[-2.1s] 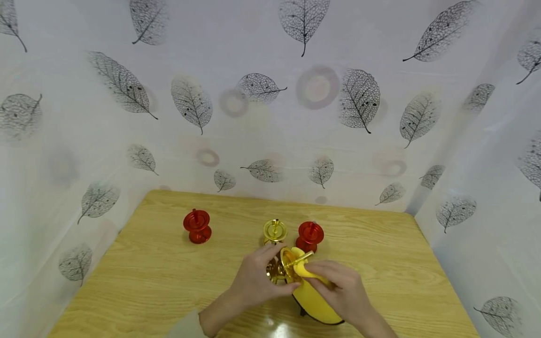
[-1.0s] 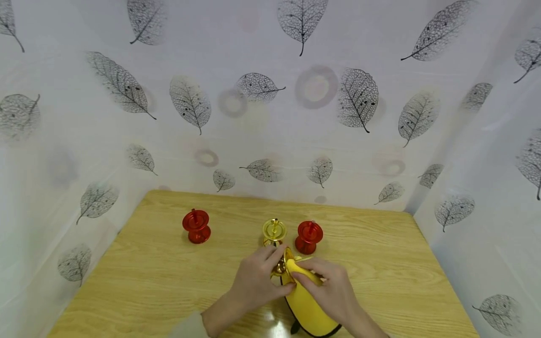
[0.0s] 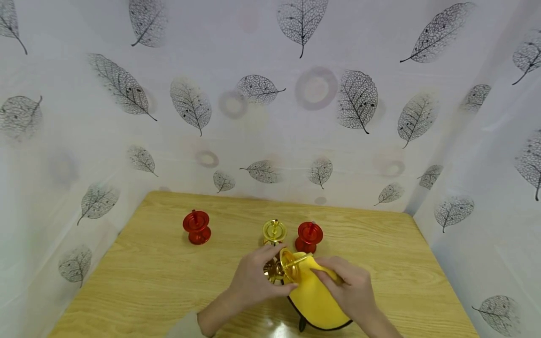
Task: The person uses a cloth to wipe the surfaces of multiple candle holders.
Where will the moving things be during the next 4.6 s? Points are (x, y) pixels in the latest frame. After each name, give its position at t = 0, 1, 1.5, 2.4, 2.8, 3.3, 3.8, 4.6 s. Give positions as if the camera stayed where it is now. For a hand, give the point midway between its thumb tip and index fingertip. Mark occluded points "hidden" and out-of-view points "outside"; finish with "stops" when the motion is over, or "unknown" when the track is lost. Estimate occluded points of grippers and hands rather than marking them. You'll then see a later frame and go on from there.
yellow cloth with black edge: (316, 296) (319, 286) (306, 274) (318, 302) (320, 297) (327, 294) (320, 292) (325, 294)
left hand: (293, 265) (296, 276) (298, 278) (299, 277) (298, 277) (292, 275) (298, 279) (296, 275)
right hand: (313, 269) (309, 264) (298, 279) (297, 266) (301, 269) (316, 264) (300, 270) (317, 262)

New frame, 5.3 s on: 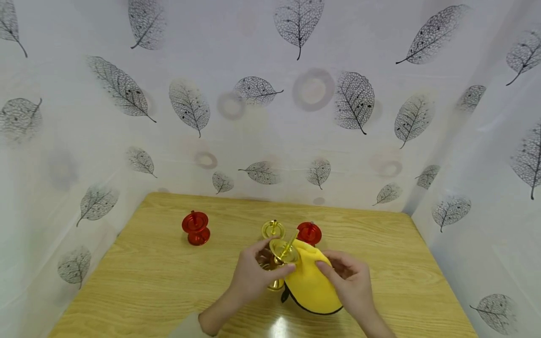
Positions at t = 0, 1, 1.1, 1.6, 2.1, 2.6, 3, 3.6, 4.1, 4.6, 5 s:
gold candle holder: (280, 260) (292, 260) (293, 259) (291, 259) (290, 258) (290, 257) (290, 256) (286, 256) (285, 254) stops
yellow cloth with black edge: (311, 281) (313, 289) (314, 288) (311, 286) (310, 289) (311, 288) (310, 290) (306, 292) (304, 291) (309, 298) (315, 302)
right hand: (318, 260) (312, 263) (313, 260) (311, 261) (308, 261) (312, 259) (307, 261) (306, 264) (302, 261) (308, 272) (320, 278)

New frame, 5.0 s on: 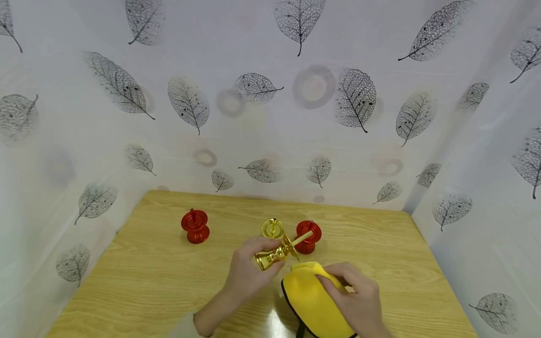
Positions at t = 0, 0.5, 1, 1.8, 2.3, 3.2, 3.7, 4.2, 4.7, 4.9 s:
gold candle holder: (281, 252) (289, 266) (300, 284) (299, 284) (296, 280) (296, 287) (295, 284) (290, 274) (290, 279) (293, 286)
yellow cloth with black edge: (315, 301) (336, 284) (327, 275) (321, 280) (299, 260) (318, 279) (315, 273) (297, 255) (298, 259) (310, 272)
left hand: (282, 255) (289, 270) (298, 286) (294, 288) (291, 282) (295, 290) (293, 287) (288, 278) (290, 282) (292, 287)
right hand: (320, 277) (341, 259) (322, 253) (310, 269) (306, 280) (304, 283) (303, 281) (299, 293) (298, 287) (302, 283)

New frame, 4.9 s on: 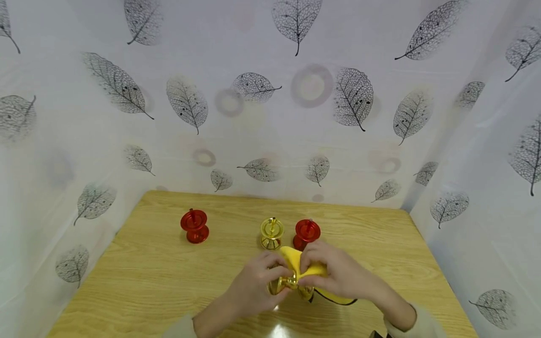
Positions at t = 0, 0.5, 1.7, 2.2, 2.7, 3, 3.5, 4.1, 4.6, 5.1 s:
gold candle holder: (292, 284) (292, 280) (294, 285) (285, 269) (284, 269) (289, 278) (297, 285) (291, 255) (292, 251) (291, 257)
yellow cloth with black edge: (309, 269) (300, 261) (313, 272) (303, 250) (309, 251) (298, 259) (324, 281) (319, 282) (309, 286) (311, 282)
left hand: (291, 285) (292, 282) (292, 286) (288, 273) (288, 273) (290, 282) (291, 289) (285, 262) (291, 256) (289, 251)
right hand: (301, 281) (301, 280) (299, 275) (295, 287) (295, 292) (297, 282) (312, 256) (324, 246) stops

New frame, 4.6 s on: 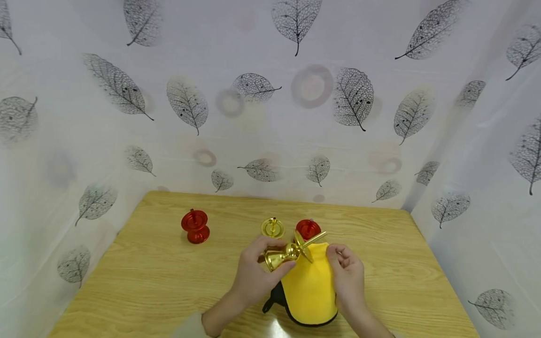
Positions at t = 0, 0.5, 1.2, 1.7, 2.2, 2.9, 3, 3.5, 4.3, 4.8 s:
right hand: (326, 247) (327, 244) (326, 244) (311, 252) (307, 253) (308, 255) (310, 255) stops

